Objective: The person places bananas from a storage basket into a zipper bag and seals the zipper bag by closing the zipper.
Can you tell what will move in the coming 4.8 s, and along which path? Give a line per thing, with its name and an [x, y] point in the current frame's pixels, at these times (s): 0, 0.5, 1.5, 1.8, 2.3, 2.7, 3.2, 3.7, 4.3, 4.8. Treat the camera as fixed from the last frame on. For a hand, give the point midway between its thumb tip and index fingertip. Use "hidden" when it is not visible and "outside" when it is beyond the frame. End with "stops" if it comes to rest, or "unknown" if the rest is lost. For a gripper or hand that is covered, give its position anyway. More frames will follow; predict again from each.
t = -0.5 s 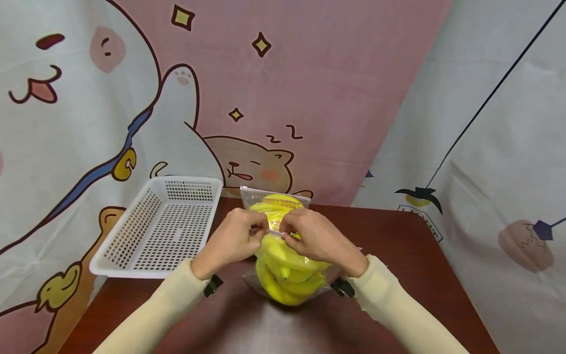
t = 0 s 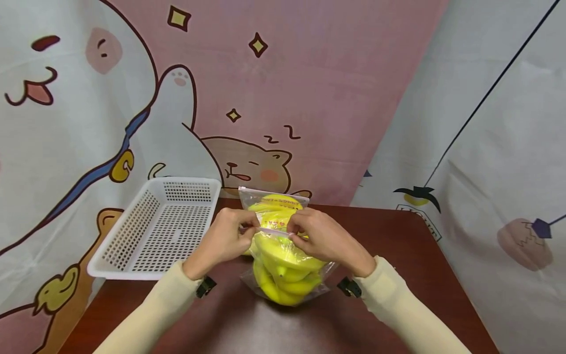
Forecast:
clear zipper bag of bananas: [287, 269] [285, 270] [282, 266] [281, 266] [280, 267] [281, 267] [280, 267] [280, 268] [288, 269] [329, 273]
left hand: [262, 231] [258, 232] [251, 230] [249, 231] [249, 232] [249, 231] [250, 230] [249, 229] [268, 245] [309, 241]
right hand: [297, 238] [298, 240] [310, 236] [312, 236] [320, 238] [333, 237] [341, 238] [319, 251] [328, 253] [367, 245]

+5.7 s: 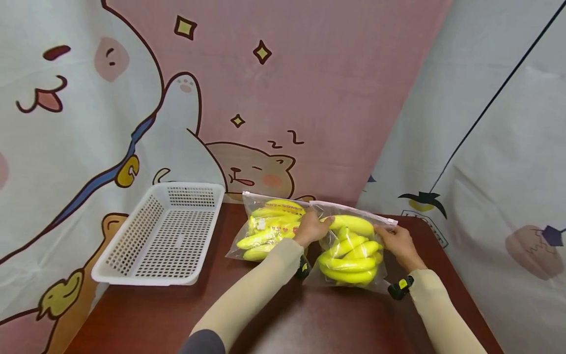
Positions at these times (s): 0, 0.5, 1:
left hand: [331, 213] [349, 245] unknown

